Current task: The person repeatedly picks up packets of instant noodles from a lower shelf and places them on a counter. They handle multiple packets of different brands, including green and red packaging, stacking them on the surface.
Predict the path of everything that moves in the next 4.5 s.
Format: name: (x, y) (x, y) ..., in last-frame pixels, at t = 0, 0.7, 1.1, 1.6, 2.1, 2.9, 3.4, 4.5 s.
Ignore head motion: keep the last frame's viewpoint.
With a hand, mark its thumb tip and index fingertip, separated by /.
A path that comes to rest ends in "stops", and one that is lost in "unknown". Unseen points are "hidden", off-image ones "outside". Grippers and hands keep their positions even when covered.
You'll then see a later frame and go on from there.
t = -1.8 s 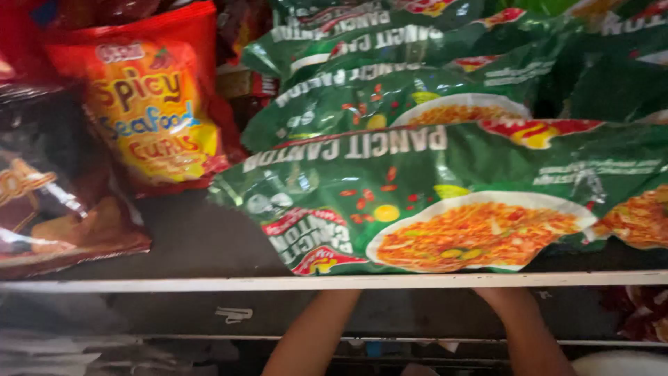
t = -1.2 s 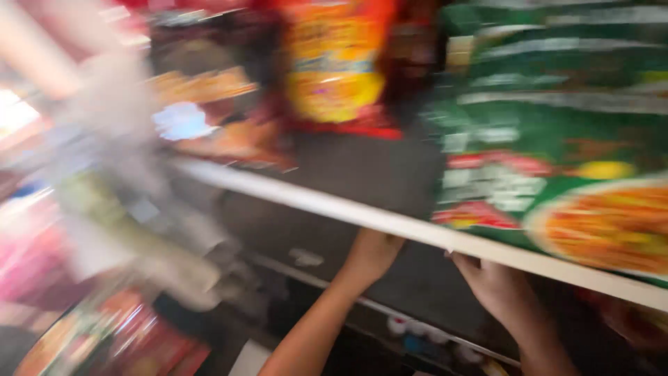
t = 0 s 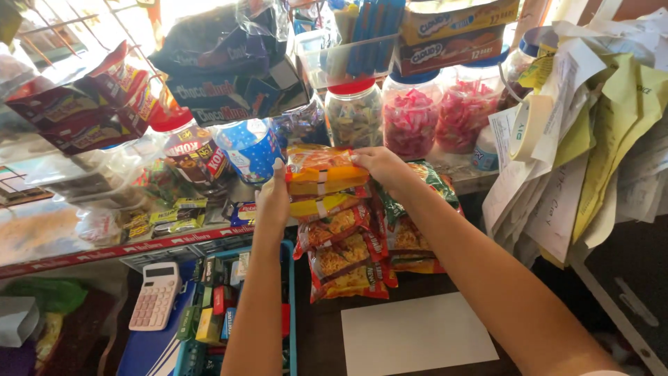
yellow-orange Xtra Big noodle packet: (322, 161) (512, 252) outside outside hidden hidden hidden hidden
yellow Xtra Big noodle packet: (327, 183) (327, 183) (327, 183) (327, 183) (327, 183) (327, 183) (327, 183) (327, 138)
left hand: (277, 164)/(289, 173) (388, 226)/(376, 189) outside outside outside outside (515, 242)/(508, 238) (274, 163)/(291, 162)
right hand: (354, 153)/(350, 161) (559, 234)/(560, 216) outside outside outside outside (572, 294)/(571, 290) (376, 129)/(364, 118)

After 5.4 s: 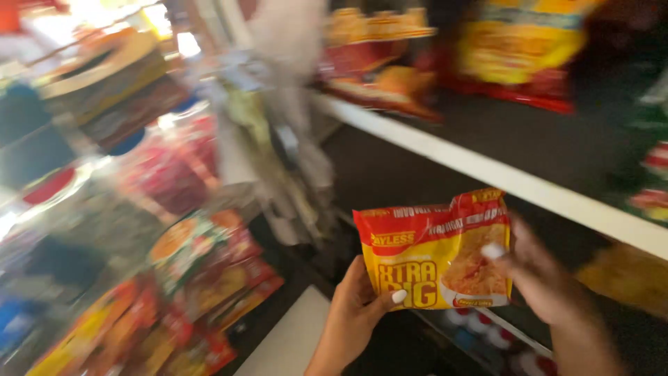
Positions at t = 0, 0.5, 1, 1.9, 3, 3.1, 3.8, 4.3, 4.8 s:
yellow Xtra Big noodle packet: (435, 254) hidden hidden (609, 285) (609, 285) (609, 285) (609, 285) (609, 285) hidden
yellow cheesy Xtra Big noodle packet: (83, 336) (83, 336) (83, 336) (83, 336) (95, 328) (95, 325) (198, 306) (407, 267) outside
left hand: (403, 292)/(393, 254) (577, 327)/(579, 301) (614, 333)/(624, 323) (417, 281)/(418, 267) (83, 346)/(61, 335) (83, 342)/(65, 331) (81, 372)/(131, 300) (369, 274)/(362, 240) (565, 337)/(566, 297)
right hand: (509, 229)/(481, 210) outside outside (496, 279)/(497, 274) (122, 319)/(99, 296) (127, 318)/(106, 300) (200, 265)/(183, 270) (477, 271)/(471, 253) outside

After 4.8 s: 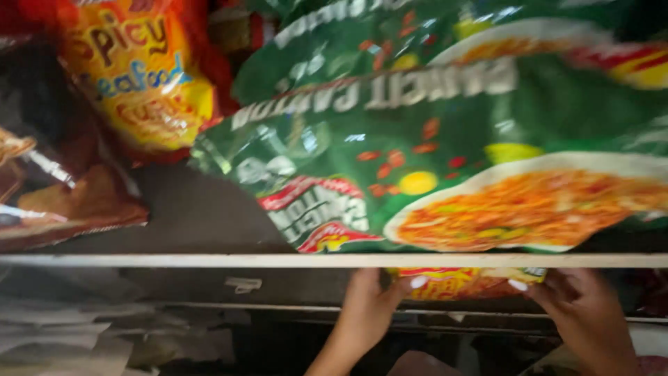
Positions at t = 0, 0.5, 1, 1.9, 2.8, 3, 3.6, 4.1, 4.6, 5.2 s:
yellow cheesy Xtra Big noodle packet: (464, 282) (458, 277) (462, 225) (462, 225) (462, 225) (462, 225) (462, 225) hidden hidden hidden
red Xtra Big noodle packet: hidden hidden hidden outside outside outside (382, 321) (512, 299) (485, 290) (458, 268)
left hand: (412, 279)/(397, 243) (420, 263)/(420, 246) (326, 310)/(323, 304) outside outside outside (354, 353)/(349, 318) (457, 290)/(458, 271) (463, 295)/(437, 251) outside
right hand: (525, 290)/(534, 268) (530, 273)/(550, 268) (448, 254)/(445, 244) outside outside outside (438, 321)/(435, 270) (551, 307)/(569, 284) (515, 284)/(536, 256) (389, 310)/(407, 291)

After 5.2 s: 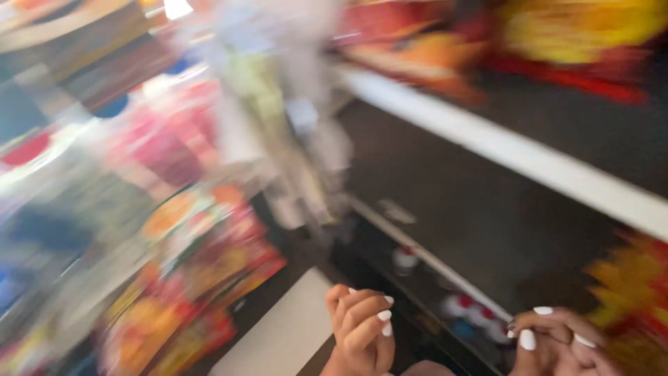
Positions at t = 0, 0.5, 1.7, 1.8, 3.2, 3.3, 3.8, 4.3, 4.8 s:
maroon and red Xtra Big noodle packet: (146, 334) (146, 334) (282, 308) (337, 292) hidden hidden hidden hidden hidden
bright yellow Xtra Big noodle packet: (121, 351) (121, 351) (121, 351) (121, 351) (121, 351) (121, 351) (121, 351) (121, 351) (177, 315)
left hand: (384, 318)/(381, 315) outside unknown
right hand: (538, 328)/(584, 329) (241, 322)/(225, 295) (334, 346)/(332, 335) (391, 332)/(392, 322) (587, 197)/(595, 195) (576, 189)/(584, 186) (523, 200)/(550, 169) (255, 304)/(245, 272) (231, 356)/(218, 326)

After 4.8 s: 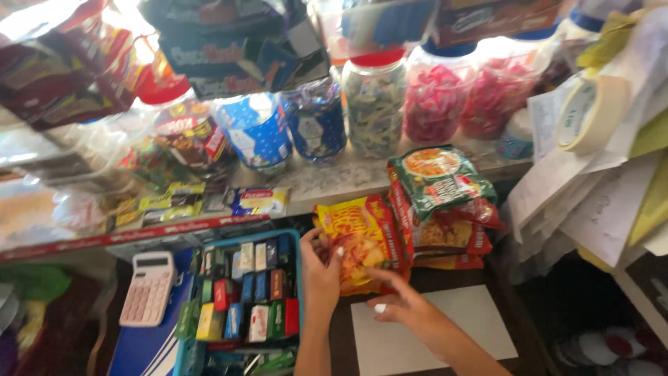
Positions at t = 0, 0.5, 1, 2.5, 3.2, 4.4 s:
bright yellow Xtra Big noodle packet: (357, 240) (335, 252) (510, 284) hidden hidden hidden
yellow-orange Xtra Big noodle packet: hidden (391, 265) (391, 265) (391, 265) (391, 265) (396, 330)
left hand: (343, 249)/(323, 230) (330, 294)/(322, 279) (486, 372)/(433, 356) outside (543, 299)/(554, 274) (382, 333)/(319, 302)
right hand: (383, 303)/(375, 270) (385, 329)/(366, 300) outside outside (556, 312)/(546, 290) (419, 317)/(446, 258)

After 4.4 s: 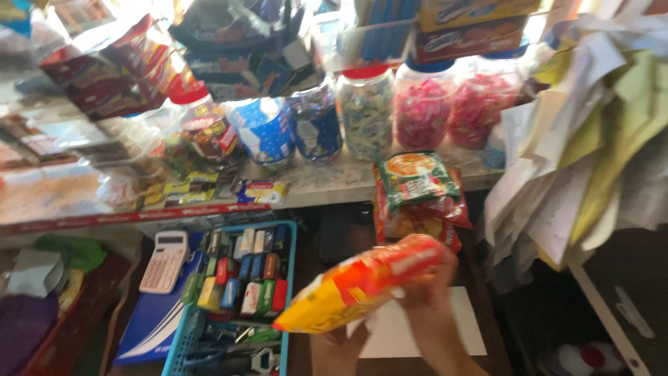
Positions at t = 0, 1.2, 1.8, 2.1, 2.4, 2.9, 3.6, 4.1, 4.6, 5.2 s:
yellow-orange Xtra Big noodle packet: (360, 285) hidden hidden outside hidden hidden hidden hidden hidden hidden
green Pancit Canton noodle packet: (416, 178) (416, 178) (416, 178) (416, 178) (416, 178) (404, 177) (452, 257) (454, 263) (467, 221) (461, 235)
red Pancit Canton noodle packet: hidden hidden hidden hidden hidden hidden (458, 191) (457, 196) (447, 179) (463, 182)
left hand: (360, 302)/(309, 274) outside outside outside (539, 275)/(554, 255) (387, 201)/(377, 181) (433, 200)/(428, 174) (452, 193)/(444, 181) (440, 171)/(426, 165) (475, 193)/(442, 185)
right hand: (390, 290)/(418, 243) outside outside outside (565, 298)/(557, 275) (431, 207)/(423, 184) (509, 250)/(486, 236) (502, 258)/(486, 246) (487, 236)/(491, 229) (481, 258)/(486, 249)

